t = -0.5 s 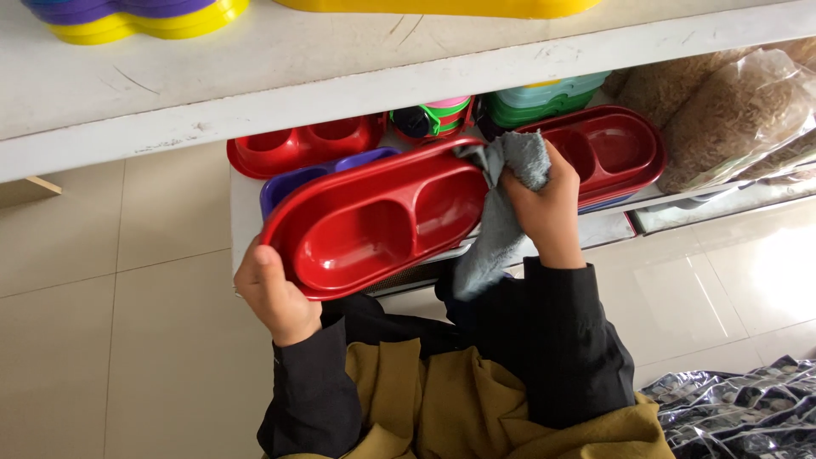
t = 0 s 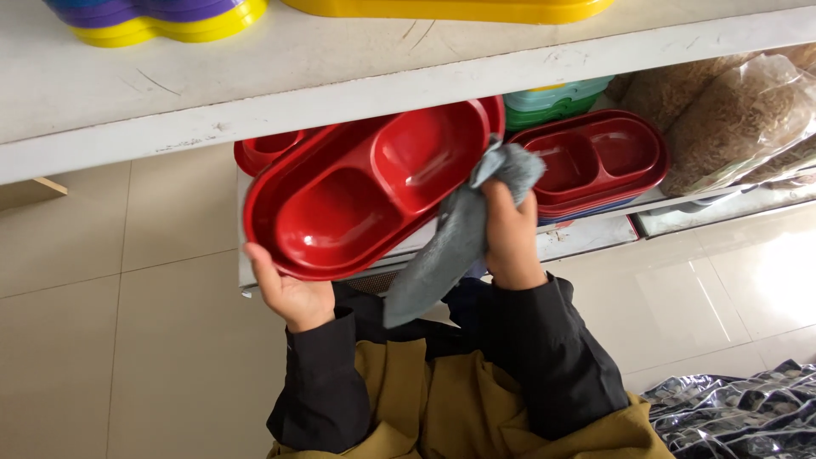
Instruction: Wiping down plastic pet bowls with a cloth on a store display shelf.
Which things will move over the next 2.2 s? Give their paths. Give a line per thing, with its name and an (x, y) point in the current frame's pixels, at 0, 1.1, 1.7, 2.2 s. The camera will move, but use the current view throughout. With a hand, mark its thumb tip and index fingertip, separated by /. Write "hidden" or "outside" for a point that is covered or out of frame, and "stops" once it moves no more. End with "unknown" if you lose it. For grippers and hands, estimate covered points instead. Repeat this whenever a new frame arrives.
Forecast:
red double pet bowl: (372, 189) (258, 210) (224, 216) (350, 202)
grey cloth: (462, 227) (420, 253) (408, 300) (451, 237)
left hand: (247, 241)/(246, 199) (217, 255)/(233, 227) (183, 262)/(190, 237) (284, 216)/(286, 189)
right hand: (482, 175)/(481, 174) (409, 224)/(427, 185) (398, 281)/(392, 250) (405, 274)/(420, 206)

